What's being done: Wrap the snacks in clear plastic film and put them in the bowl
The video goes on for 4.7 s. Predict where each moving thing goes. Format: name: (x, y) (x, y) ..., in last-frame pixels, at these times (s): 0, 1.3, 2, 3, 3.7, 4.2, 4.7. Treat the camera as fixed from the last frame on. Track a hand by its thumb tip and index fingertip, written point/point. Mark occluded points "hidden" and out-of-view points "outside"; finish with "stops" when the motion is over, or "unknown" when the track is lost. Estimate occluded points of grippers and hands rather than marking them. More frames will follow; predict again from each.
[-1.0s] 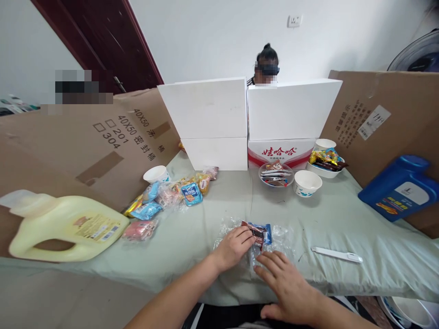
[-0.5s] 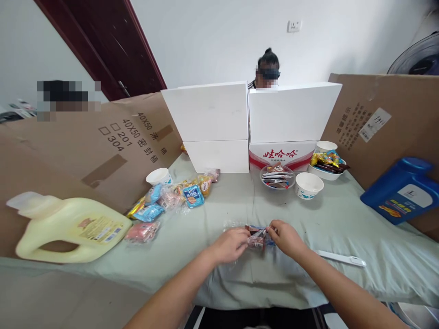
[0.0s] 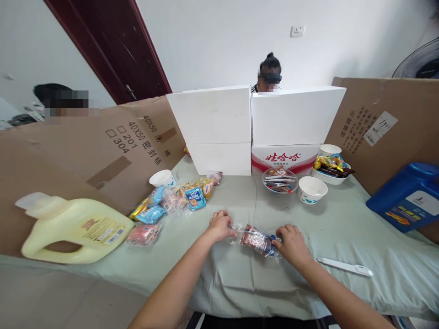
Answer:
red and blue snack packets: (257, 240) (264, 241) (261, 240) (268, 245) (268, 245) (271, 245) (264, 242)
clear plastic film sheet: (254, 240) (265, 243) (263, 248) (269, 259) (268, 301) (279, 286) (271, 269)
left hand: (234, 235)/(230, 225) (262, 254)/(267, 240) (263, 255)/(269, 253) (231, 247)/(236, 242) (241, 271)/(247, 264) (268, 251)/(267, 243) (260, 248)/(260, 231)
right hand: (276, 240)/(277, 235) (275, 251)/(266, 240) (271, 248)/(268, 248) (298, 249)/(295, 248) (296, 276)/(294, 280) (273, 249)/(272, 235) (268, 264)/(262, 237)

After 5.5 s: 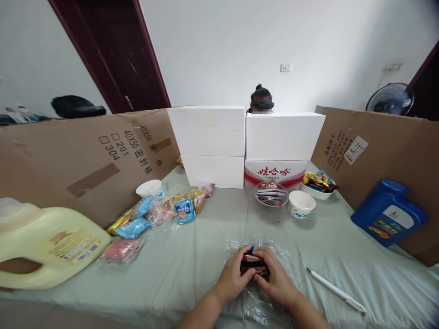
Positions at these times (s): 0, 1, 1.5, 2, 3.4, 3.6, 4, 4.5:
red and blue snack packets: (252, 263) (253, 262) (253, 258) (263, 237) (270, 187) stops
clear plastic film sheet: (259, 285) (259, 285) (259, 285) (266, 284) (256, 291) (257, 280) (249, 278) (251, 275)
left hand: (251, 271)/(252, 248) (251, 271)/(250, 246) (250, 267)/(245, 244) (251, 269)/(246, 243) (243, 269)/(249, 253) (236, 267)/(235, 243) (234, 307)/(232, 305) outside
right hand: (257, 276)/(251, 256) (258, 274)/(252, 255) (256, 272)/(255, 244) (270, 246)/(263, 224) (256, 269)/(256, 243) (265, 254)/(266, 231) outside/(247, 325) (289, 328)/(276, 323)

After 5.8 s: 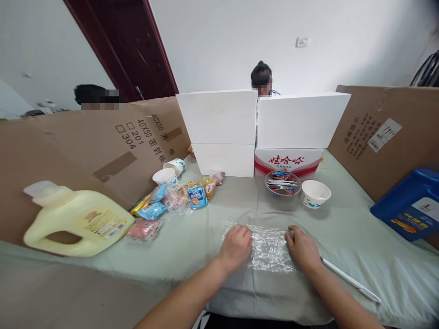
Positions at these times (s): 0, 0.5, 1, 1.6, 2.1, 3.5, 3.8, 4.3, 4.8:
clear plastic film sheet: (263, 249) (261, 247) (257, 252) (267, 255) (266, 248) (261, 251) (274, 270) (282, 283) (273, 256)
left hand: (249, 238)/(251, 234) (265, 260)/(267, 235) (214, 246)/(214, 234) (223, 270)/(230, 272) (230, 235)/(235, 236) (226, 252)/(228, 235) (263, 261)/(261, 248) (276, 297)/(285, 289) (276, 304)/(280, 276)
right hand: (287, 234)/(288, 230) (261, 259)/(259, 235) (284, 278)/(285, 249) (304, 300)/(297, 290) (299, 245)/(296, 247) (287, 293)/(292, 256) (316, 309)/(301, 290) (311, 328)/outside (271, 237)/(269, 235)

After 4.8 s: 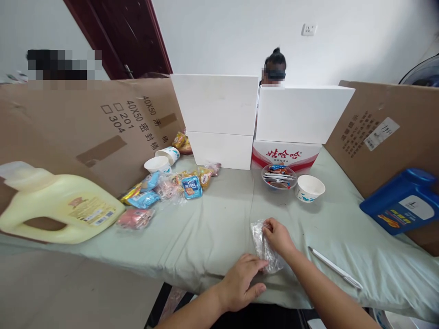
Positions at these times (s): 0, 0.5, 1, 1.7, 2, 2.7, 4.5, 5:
clear plastic film sheet: (266, 247) (262, 247) (264, 246) (263, 251) (264, 256) (262, 239) hidden hidden
left hand: (267, 291)/(273, 265) (258, 246)/(261, 248) (259, 248)/(269, 237) (268, 252)/(271, 244) (263, 250)/(270, 246) (260, 243)/(263, 239) (249, 234)/(254, 234) (194, 189)/(200, 179)
right hand: (265, 229)/(263, 227) (262, 224)/(262, 226) (279, 269)/(274, 256) (264, 280)/(259, 265) (268, 282)/(258, 281) (266, 236)/(263, 236) (300, 181)/(303, 183) unknown

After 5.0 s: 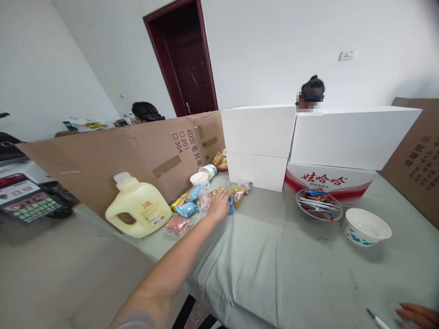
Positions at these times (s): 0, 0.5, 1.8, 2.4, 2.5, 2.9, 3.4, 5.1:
light blue snack packet: (230, 205) (248, 226) (302, 294) (285, 287) (285, 287) (285, 287) (289, 288) (329, 195)
clear plastic film sheet: (230, 205) (248, 226) (303, 292) (290, 288) (301, 288) (274, 298) (285, 311) hidden
white utility knife: (378, 320) outside (404, 326) stops
left hand: (229, 205)/(234, 195) (243, 232)/(249, 229) (297, 288)/(298, 290) (246, 264)/(250, 255) (262, 273)/(267, 260) outside (277, 306)/(285, 267) unknown

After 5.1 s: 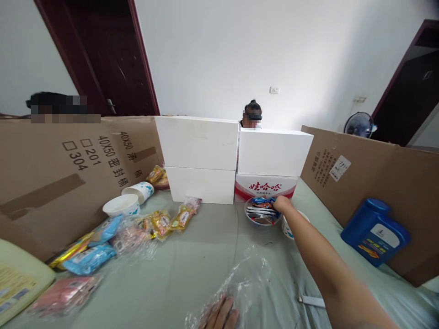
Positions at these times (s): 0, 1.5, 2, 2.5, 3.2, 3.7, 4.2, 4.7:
light blue snack packet: (272, 202) (314, 217) (310, 195) (314, 198) stops
clear plastic film sheet: hidden hidden hidden (240, 286) (236, 324) (241, 326) (242, 321) (235, 310)
clear bowl of snacks: (262, 213) (314, 228) (311, 203) stops
white paper bowl with teal print: (294, 227) (321, 208) (315, 189) stops
right hand: (270, 200)/(273, 197) (328, 245)/(323, 241) (319, 212)/(319, 204) outside (246, 295)/(241, 277) (245, 291)/(252, 259) outside (280, 311)/(279, 315)

